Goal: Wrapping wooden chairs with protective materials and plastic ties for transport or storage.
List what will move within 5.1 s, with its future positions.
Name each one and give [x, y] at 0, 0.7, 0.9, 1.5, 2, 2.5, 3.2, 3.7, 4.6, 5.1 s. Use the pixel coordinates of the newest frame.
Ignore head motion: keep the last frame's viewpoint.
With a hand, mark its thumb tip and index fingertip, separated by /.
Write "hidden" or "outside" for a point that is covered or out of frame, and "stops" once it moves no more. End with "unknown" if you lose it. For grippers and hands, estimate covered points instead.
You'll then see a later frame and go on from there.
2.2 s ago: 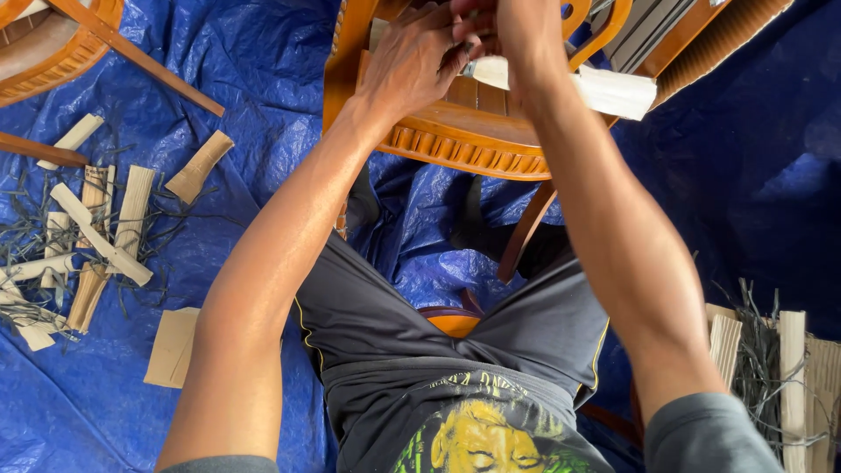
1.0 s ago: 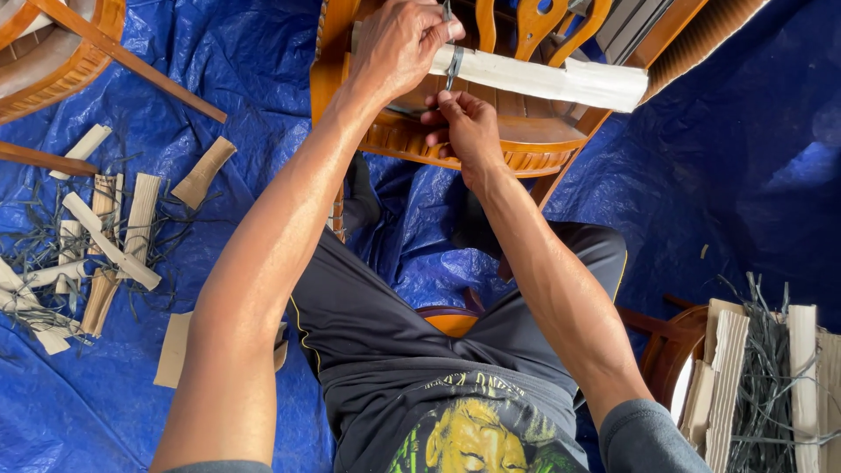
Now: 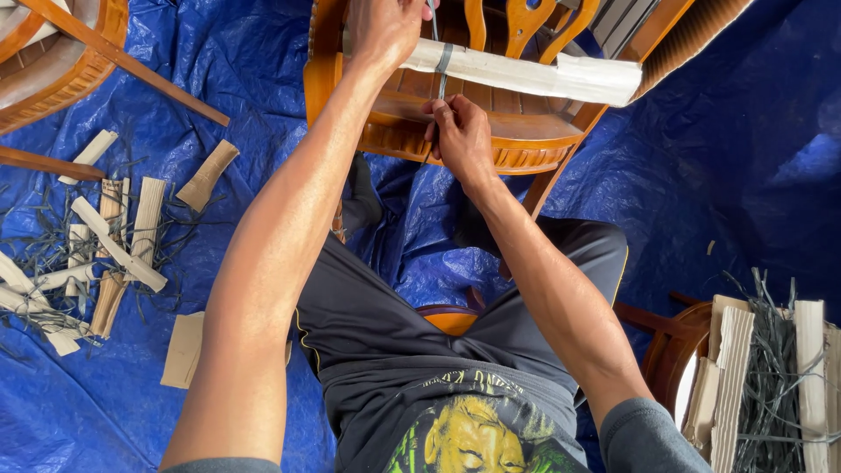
dark gray plastic tie: [444, 60] [450, 68] [459, 63] [455, 74] [453, 73] [445, 82] [458, 111] [457, 101] [457, 84] [460, 89]
left hand: outside/[432, 2] [442, 71]/[454, 53] [445, 87]/[460, 66] [451, 94]/[456, 86] [446, 74]/[449, 62] [434, 80]/[439, 70] [449, 112]/[450, 115] [449, 98]/[453, 106] [450, 96]/[449, 100] [451, 108]/[443, 111]
right hand: [437, 100]/[427, 113] [452, 72]/[458, 68] [459, 70]/[462, 65] [467, 87]/[454, 72] [458, 78]/[455, 71] [451, 92]/[460, 103] [465, 111]/[455, 100] [473, 109]/[464, 99] [474, 76]/[481, 69] [485, 76]/[477, 63]

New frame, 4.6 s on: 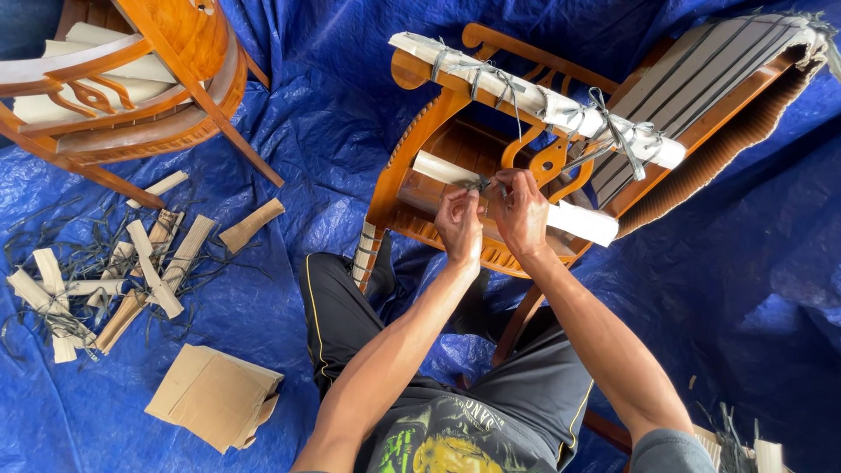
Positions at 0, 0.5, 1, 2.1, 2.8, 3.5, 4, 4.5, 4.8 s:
left hand: [473, 193]/[472, 195] [473, 201]/[466, 202] [477, 206]/[480, 203] [472, 200]/[474, 201] [473, 191]/[472, 183] [468, 198]/[467, 195] [467, 193]/[477, 171] [472, 197]/[470, 183] [474, 194]/[470, 183]
right hand: [494, 183]/[500, 179] [503, 185]/[498, 175] [503, 174]/[500, 167] [493, 186]/[487, 181] [479, 188]/[480, 181] [478, 185]/[485, 186] [475, 192]/[479, 185] stops

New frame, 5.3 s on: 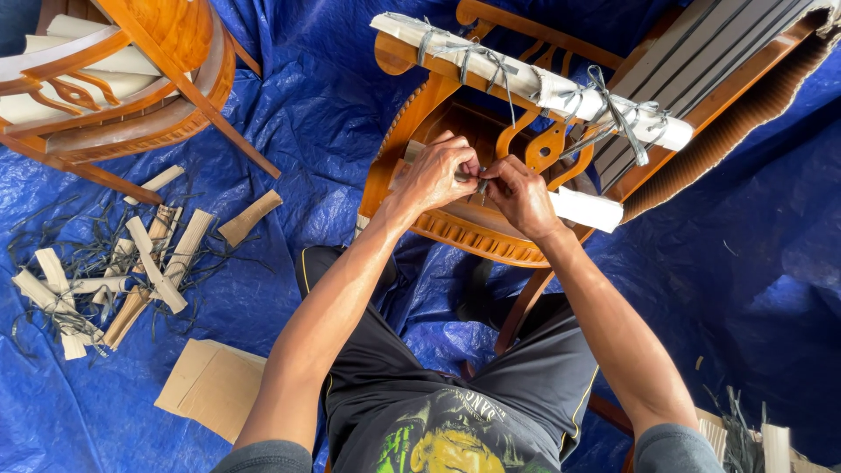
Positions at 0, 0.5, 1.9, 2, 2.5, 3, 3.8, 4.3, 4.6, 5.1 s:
left hand: [473, 183]/[468, 175] [479, 183]/[469, 174] [477, 178]/[474, 166] [476, 177]/[473, 165] [476, 170]/[472, 163] [471, 170]/[474, 163] [470, 162]/[463, 157] [466, 161]/[460, 158] [467, 160]/[464, 156] [476, 164]/[474, 154]
right hand: [487, 186]/[487, 175] [487, 184]/[489, 166] [497, 184]/[489, 173] [496, 185]/[489, 172] [490, 187]/[489, 181] [495, 191]/[495, 183] [487, 188]/[490, 184] [491, 194]/[491, 192] [489, 193]/[491, 192] [487, 192]/[493, 186]

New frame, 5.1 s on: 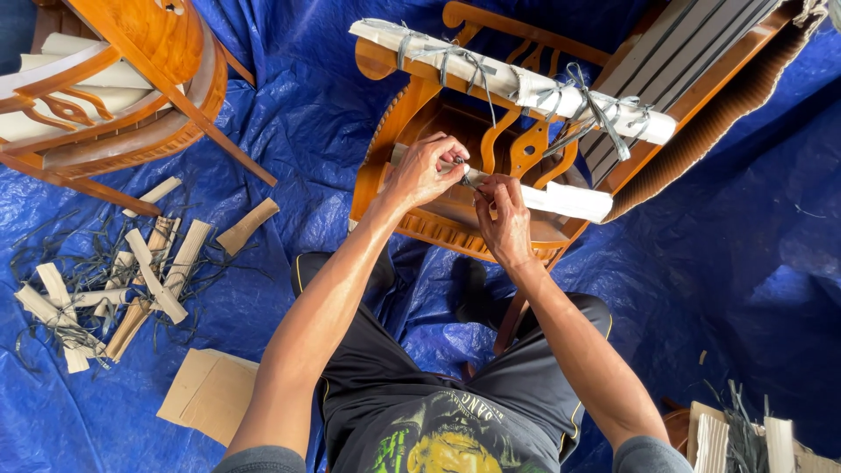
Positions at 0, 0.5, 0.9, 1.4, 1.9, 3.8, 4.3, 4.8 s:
dark gray plastic tie: [469, 176] [472, 178] [472, 179] [472, 181] [497, 163] stops
left hand: [466, 167]/[463, 157] [466, 167]/[464, 157] [467, 166]/[465, 157] [468, 163]/[465, 155] [469, 167]/[472, 149] [476, 336]/[482, 323] [472, 334]/[477, 322] [529, 368]/[532, 362]
right hand: [477, 195]/[483, 188] [478, 196]/[484, 188] [483, 199]/[490, 192] [516, 223]/[519, 220] [594, 316]/[596, 315] outside unknown

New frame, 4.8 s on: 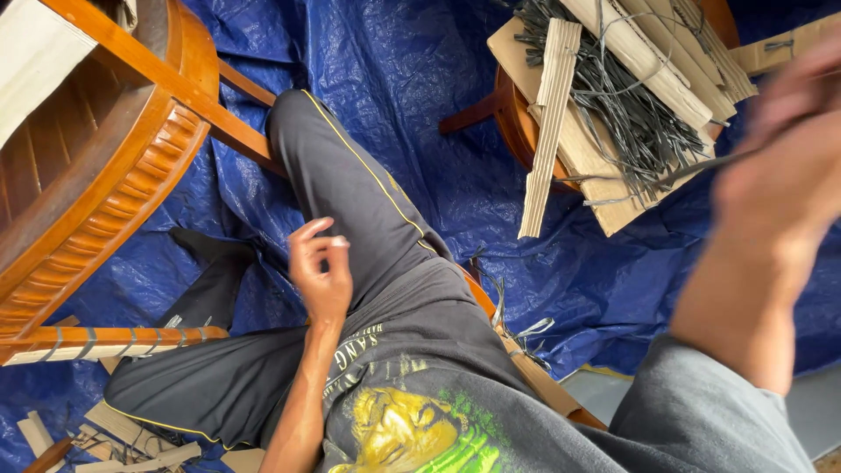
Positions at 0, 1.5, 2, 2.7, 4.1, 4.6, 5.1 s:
long dark gray plastic tie: hidden hidden hidden outside [191, 384] hidden hidden
corrugated cardboard strip: [548, 126] [533, 159] [583, 134] [588, 180] stops
left hand: [342, 240]/[336, 234] [548, 220]/[542, 193] [580, 216]/[587, 170] [186, 208]/[238, 124] [174, 443]/[178, 438] unknown

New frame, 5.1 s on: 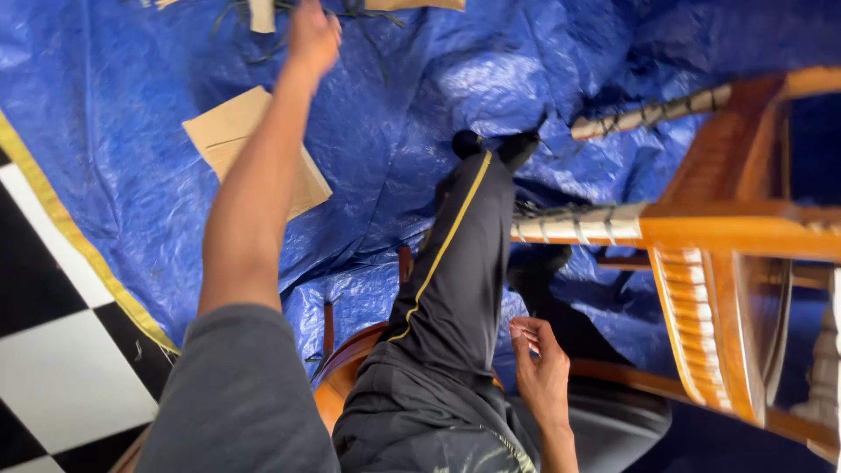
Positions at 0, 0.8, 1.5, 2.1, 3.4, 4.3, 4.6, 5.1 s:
dark gray plastic tie: hidden hidden outside outside [727, 393] [788, 325] [827, 373] hidden
right hand: [516, 330]/[516, 325] [606, 452]/[603, 447] outside outside [703, 425]/[689, 409] [719, 395]/[697, 387] [703, 384]/[710, 367] [708, 467]/[690, 449]

